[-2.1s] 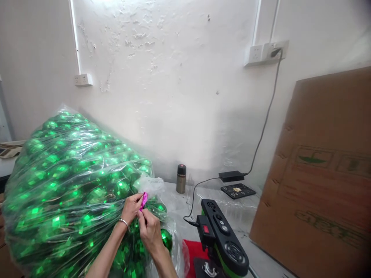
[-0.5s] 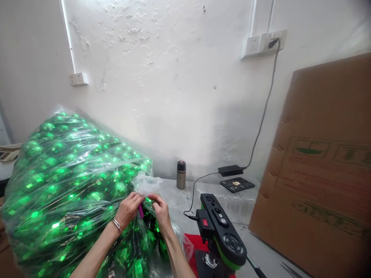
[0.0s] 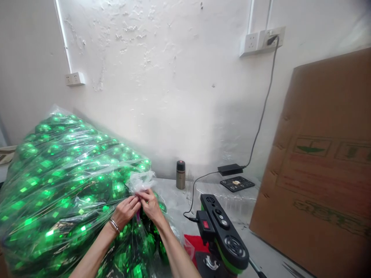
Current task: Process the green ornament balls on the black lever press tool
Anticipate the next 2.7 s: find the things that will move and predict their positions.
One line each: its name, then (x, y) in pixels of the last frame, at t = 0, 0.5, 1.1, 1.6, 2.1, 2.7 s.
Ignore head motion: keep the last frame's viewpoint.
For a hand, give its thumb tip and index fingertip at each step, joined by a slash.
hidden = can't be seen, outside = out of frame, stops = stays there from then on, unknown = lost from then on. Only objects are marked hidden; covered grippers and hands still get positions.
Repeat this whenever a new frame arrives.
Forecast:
pink ribbon tie: (139, 208) (140, 199) (139, 199) (139, 198) (141, 200) (137, 206)
left hand: (133, 205)/(141, 204) (133, 204)/(140, 205) (132, 202)/(139, 203) (132, 203)/(140, 204) (135, 200)/(140, 202) (122, 208)/(126, 216)
right hand: (138, 196)/(135, 197) (135, 198)/(137, 193) (135, 201)/(137, 195) (135, 201)/(138, 195) (139, 201)/(141, 195) (139, 201)/(142, 194)

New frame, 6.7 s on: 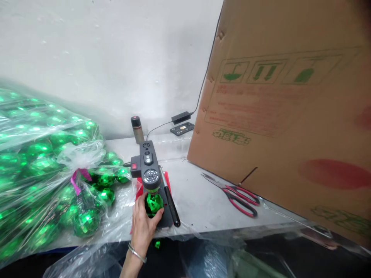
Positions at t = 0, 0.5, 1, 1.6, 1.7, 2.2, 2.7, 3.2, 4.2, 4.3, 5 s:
green faceted ornament ball: (154, 204) (150, 205) (146, 205) (144, 205) (147, 204) (154, 203) (158, 203) (159, 205) stops
black press lever handle: (172, 207) (172, 207) (172, 207) (173, 206) (173, 206) (173, 207) (175, 206) (175, 216) (178, 217) stops
left hand: (158, 206)/(147, 192) (154, 206)/(143, 193) (146, 207)/(140, 196) (145, 206)/(139, 196) (148, 206)/(141, 194) (158, 206)/(148, 191) (166, 207)/(153, 191) (166, 209)/(155, 193) stops

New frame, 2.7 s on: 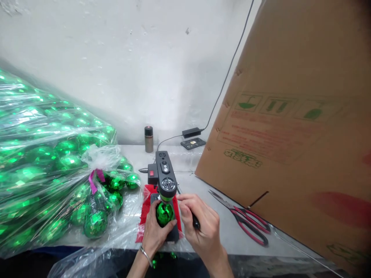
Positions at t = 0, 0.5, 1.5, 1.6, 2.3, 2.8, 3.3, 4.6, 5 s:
black press lever handle: (192, 217) (191, 228) (192, 229) (193, 230) (192, 230) (191, 228) (191, 229) (191, 223) (190, 225)
left hand: (173, 220)/(160, 201) (172, 222)/(162, 204) (171, 224)/(162, 205) (171, 223)/(161, 205) (171, 223)/(161, 205) (171, 222)/(162, 205) (171, 223)/(162, 204) (142, 228)/(141, 215) (142, 175)/(138, 171)
right hand: (184, 203)/(178, 213) (185, 212)/(178, 226) (186, 215)/(180, 230) (186, 215)/(180, 230) (186, 216)/(178, 228) (185, 215)/(178, 230) (185, 215)/(179, 230) (184, 208)/(178, 219) (183, 211)/(178, 223)

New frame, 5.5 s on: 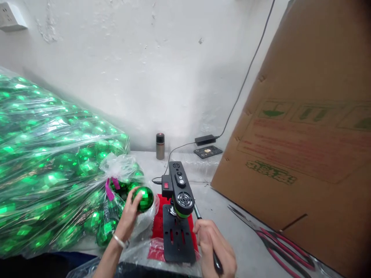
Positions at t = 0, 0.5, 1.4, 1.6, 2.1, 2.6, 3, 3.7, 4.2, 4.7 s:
green faceted ornament ball: (143, 198) (158, 221) (180, 232) (179, 232) (180, 232) (180, 232) (179, 231) (180, 231) (179, 230) hidden
black press lever handle: (211, 249) (216, 242) (216, 240) (216, 247) (214, 255) (213, 255) (214, 255) (213, 255) (213, 251) (212, 250)
left hand: (143, 193)/(142, 188) (154, 215)/(154, 212) (184, 240)/(169, 220) (184, 241)/(169, 219) (185, 243)/(170, 220) (186, 243)/(170, 220) (186, 243)/(172, 220) (185, 242)/(172, 218) (185, 240)/(172, 216) (165, 277)/(163, 259)
right hand: (203, 232)/(197, 246) (205, 218)/(201, 237) (204, 219)/(199, 236) (205, 228)/(200, 245) (205, 237)/(199, 254) (206, 237)/(199, 254) (206, 238)/(198, 255) (207, 237)/(200, 254) (207, 232)/(199, 247) (206, 230)/(199, 244)

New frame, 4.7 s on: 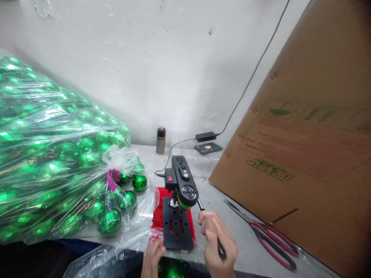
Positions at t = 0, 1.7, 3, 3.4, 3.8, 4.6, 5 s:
green faceted ornament ball: (139, 183) (161, 215) (178, 222) stops
black press lever handle: (215, 238) (218, 231) (216, 242) stops
left hand: (164, 261)/(162, 245) (161, 215)/(156, 206) (182, 231)/(170, 211) stops
right hand: (209, 219)/(202, 232) (208, 211)/(205, 230) (208, 224)/(201, 239) (208, 225)/(201, 240) stops

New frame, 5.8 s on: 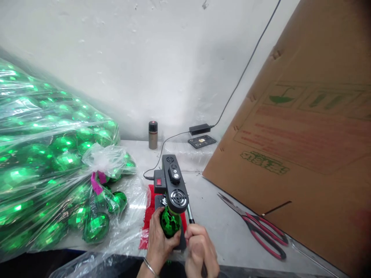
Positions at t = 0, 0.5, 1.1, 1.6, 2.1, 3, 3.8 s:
green faceted ornament ball: (170, 222) (165, 233) hidden hidden hidden hidden hidden
green faceted ornament ball: (118, 203) (118, 203) (118, 203) (121, 207) (125, 213) (162, 225) (159, 217)
black press lever handle: (199, 255) (213, 244) (209, 251) (208, 251) (208, 251) (212, 243) (211, 244)
left hand: (174, 229)/(162, 211) (170, 239)/(157, 218) (131, 224)/(137, 213) (124, 207)/(121, 195) (127, 211)/(118, 196) (164, 231)/(158, 209) (159, 214)/(151, 206)
right hand: (196, 242)/(187, 256) (203, 217)/(194, 239) (200, 227)/(192, 242) (200, 227)/(193, 243) (200, 227)/(193, 246) (200, 218)/(197, 244) (200, 220)/(194, 242)

